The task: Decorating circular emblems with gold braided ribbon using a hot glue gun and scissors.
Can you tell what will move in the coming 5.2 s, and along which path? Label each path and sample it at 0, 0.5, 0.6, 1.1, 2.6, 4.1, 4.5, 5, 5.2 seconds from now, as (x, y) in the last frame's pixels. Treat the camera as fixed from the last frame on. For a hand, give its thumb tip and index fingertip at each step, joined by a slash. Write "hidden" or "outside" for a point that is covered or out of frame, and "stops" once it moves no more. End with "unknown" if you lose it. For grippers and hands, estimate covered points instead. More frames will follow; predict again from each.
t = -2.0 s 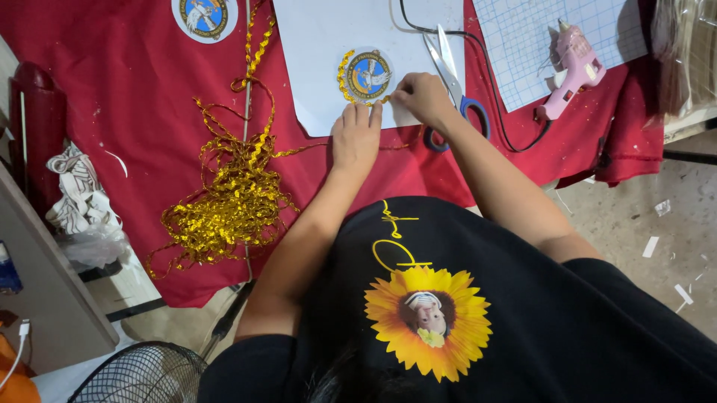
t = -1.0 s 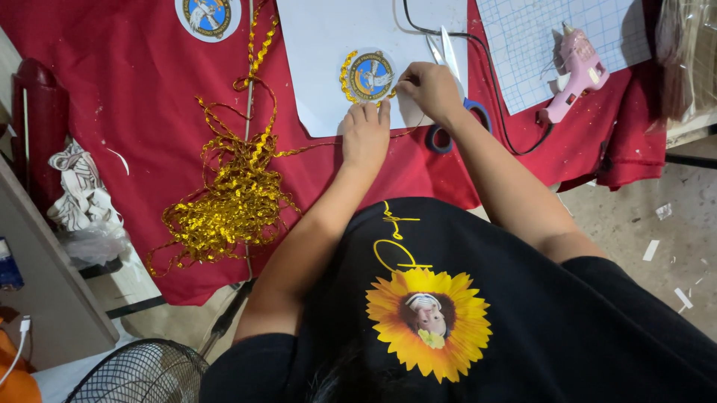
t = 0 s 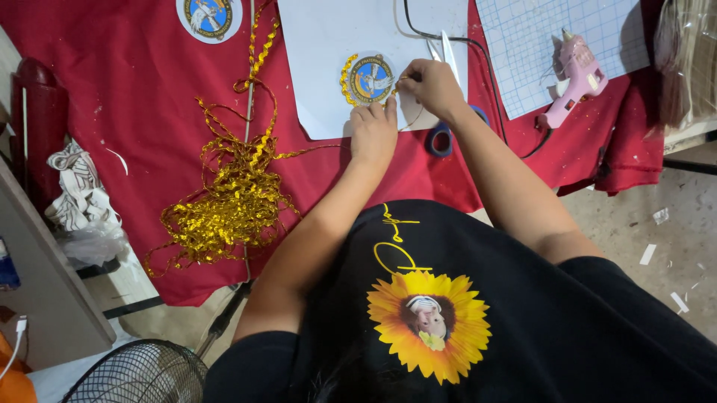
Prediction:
round blue and gold emblem: (369, 81) (367, 80) (366, 79) (367, 78) (367, 82) (333, 81) (369, 80) (363, 86) (370, 79)
gold braided ribbon: (391, 94) (386, 94) (385, 95) (384, 98) (374, 110) (346, 140) (346, 140) (389, 132) (404, 128)
left hand: (383, 120)/(388, 96) (381, 119)/(387, 94) (381, 120)/(386, 94) (381, 121)/(386, 96) (380, 136)/(377, 129) (310, 87)/(308, 82) (319, 75)/(314, 68) (377, 130)/(387, 116) (380, 128)/(381, 123)
right hand: (400, 82)/(402, 80) (395, 82)/(404, 78) (399, 80)/(406, 70) (405, 106)/(394, 83) (400, 119)/(394, 108) (392, 81)/(394, 83) (389, 74)/(400, 62) (487, 77)/(488, 74) (578, 90)/(583, 93)

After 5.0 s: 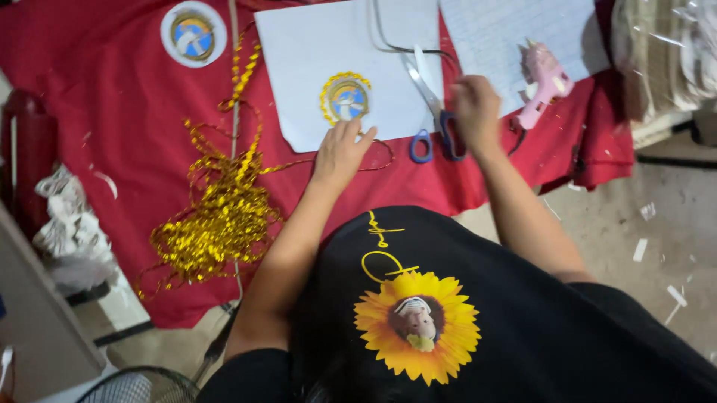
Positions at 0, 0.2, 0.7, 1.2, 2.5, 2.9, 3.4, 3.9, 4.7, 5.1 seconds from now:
pink hot glue gun: (546, 78) (550, 79) (576, 74) (574, 67) (395, 112) stops
gold braided ribbon: (367, 137) (383, 134) (389, 125) (366, 127) (344, 125) stops
left hand: (363, 140)/(372, 126) (366, 138)/(366, 133) (364, 128)/(355, 125) (348, 124)/(346, 120) (341, 121)/(343, 115) (346, 123)/(345, 114) (358, 125)/(350, 116) (348, 118)/(344, 114) stops
right hand: (465, 86)/(466, 83) (551, 95)/(557, 98) (567, 92)/(599, 76) (553, 94)/(579, 69) (397, 120)/(403, 112) stops

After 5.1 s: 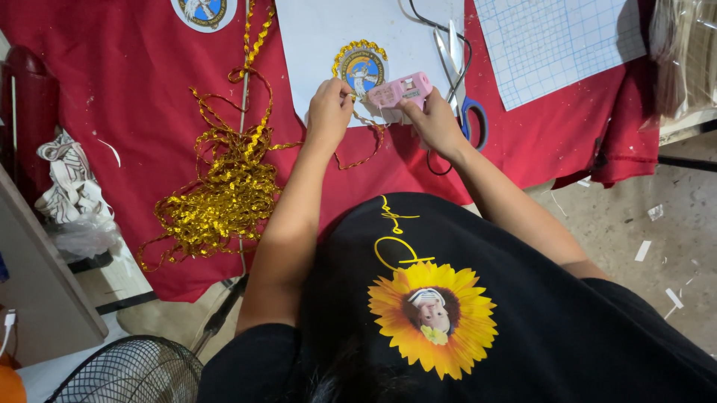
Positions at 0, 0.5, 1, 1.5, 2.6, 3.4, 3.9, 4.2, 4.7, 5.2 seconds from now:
pink hot glue gun: (403, 92) (408, 92) (414, 91) (419, 89) (431, 79) (431, 78) (528, 48) (578, 60) stops
gold braided ribbon: (353, 100) (352, 99) (352, 100) (352, 101) (352, 101) (353, 102) (352, 104) (355, 105) (363, 106) (367, 107)
left hand: (349, 97)/(345, 92) (350, 98)/(346, 92) (350, 98)/(346, 92) (350, 98)/(345, 93) (351, 99)/(346, 93) (351, 101)/(346, 95) (351, 103)/(346, 96) (354, 105)/(350, 99) (363, 106)/(356, 98) (359, 119)/(361, 107)
right hand: (404, 101)/(411, 94) (409, 101)/(414, 97) (415, 100)/(418, 96) (420, 98)/(422, 93) (429, 88)/(433, 88) (428, 89)/(438, 85) (535, 62)/(525, 60) (589, 74)/(579, 80) (383, 105)/(380, 109) (372, 111)/(383, 115)

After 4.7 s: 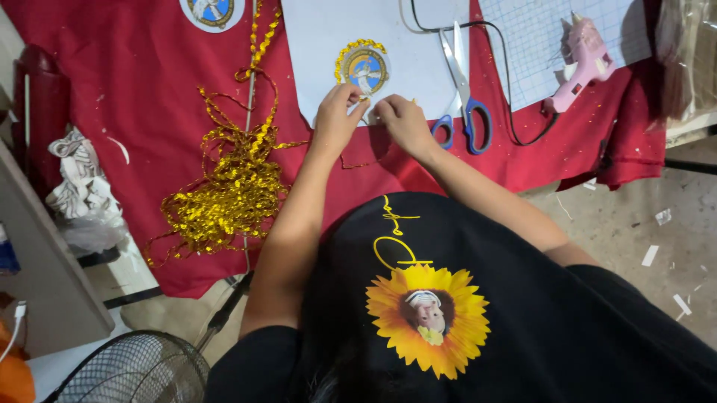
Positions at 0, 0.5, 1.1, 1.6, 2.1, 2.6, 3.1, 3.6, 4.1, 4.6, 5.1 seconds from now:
gold braided ribbon: (365, 103) (369, 104) (374, 102) (375, 99) (374, 99) (376, 96) (378, 94) (378, 92) stops
left hand: (365, 103)/(358, 95) (361, 117)/(363, 105) (363, 121)/(364, 103) (363, 120)/(366, 101) (364, 120)/(366, 97) (364, 120)/(366, 98) (366, 120)/(368, 97) (368, 117)/(372, 94) (370, 117)/(376, 92) stops
right hand: (385, 102)/(382, 107) (374, 109)/(385, 113) (383, 103)/(388, 102) (386, 95)/(392, 93) (382, 94)/(393, 90) (385, 90)/(394, 87) (390, 88)/(397, 84) (387, 85)/(396, 81) (393, 80)/(396, 76) (388, 81)/(393, 75) (395, 77)/(397, 74)

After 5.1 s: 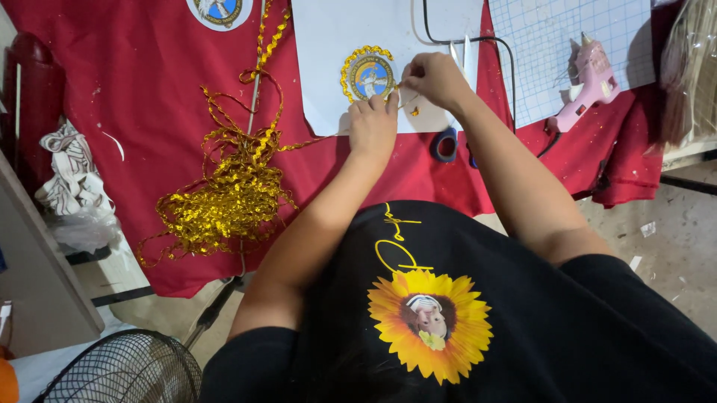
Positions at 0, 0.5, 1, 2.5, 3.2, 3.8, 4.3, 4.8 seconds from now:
round blue and gold emblem: (369, 76) (369, 76) (369, 76) (370, 74) (371, 71) (380, 67) (365, 77) (367, 72)
gold braided ribbon: (393, 91) (395, 87) (395, 87) (393, 92) (395, 91) (388, 109) (378, 112) (353, 113)
left hand: (383, 116)/(391, 92) (381, 118)/(393, 92) (383, 116)/(392, 93) (357, 113)/(353, 102) (349, 105)/(340, 92) (352, 109)/(342, 97) (349, 89)/(332, 73) (403, 114)/(383, 101)
right hand: (407, 80)/(409, 78) (400, 78)/(405, 71) (399, 77)/(405, 71) (403, 71)/(405, 67) (405, 70)/(403, 76) (396, 94)/(400, 97) (389, 127)/(384, 124) (585, 97)/(590, 107)

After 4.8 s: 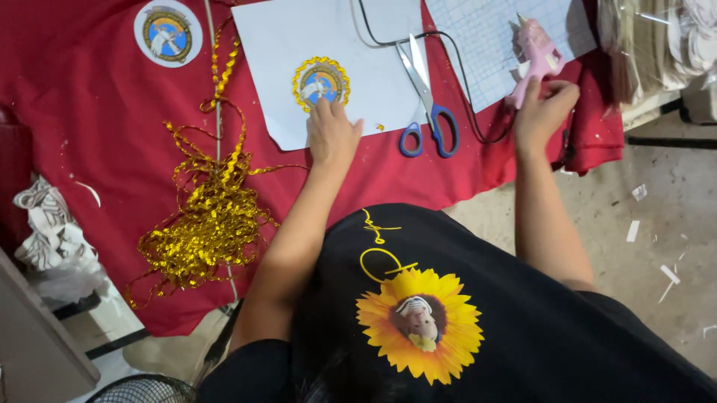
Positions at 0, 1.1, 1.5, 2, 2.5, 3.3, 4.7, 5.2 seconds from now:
pink hot glue gun: (538, 58) (398, 85) (380, 92) (373, 92) stops
gold braided ribbon: (314, 125) (327, 111) stops
left hand: (362, 119)/(340, 109) (323, 111)/(320, 109) (322, 110)/(324, 104) (314, 107)/(309, 104) stops
right hand: (530, 78)/(538, 86) (408, 102)/(405, 99) (384, 103)/(384, 103) (379, 103)/(382, 104) stops

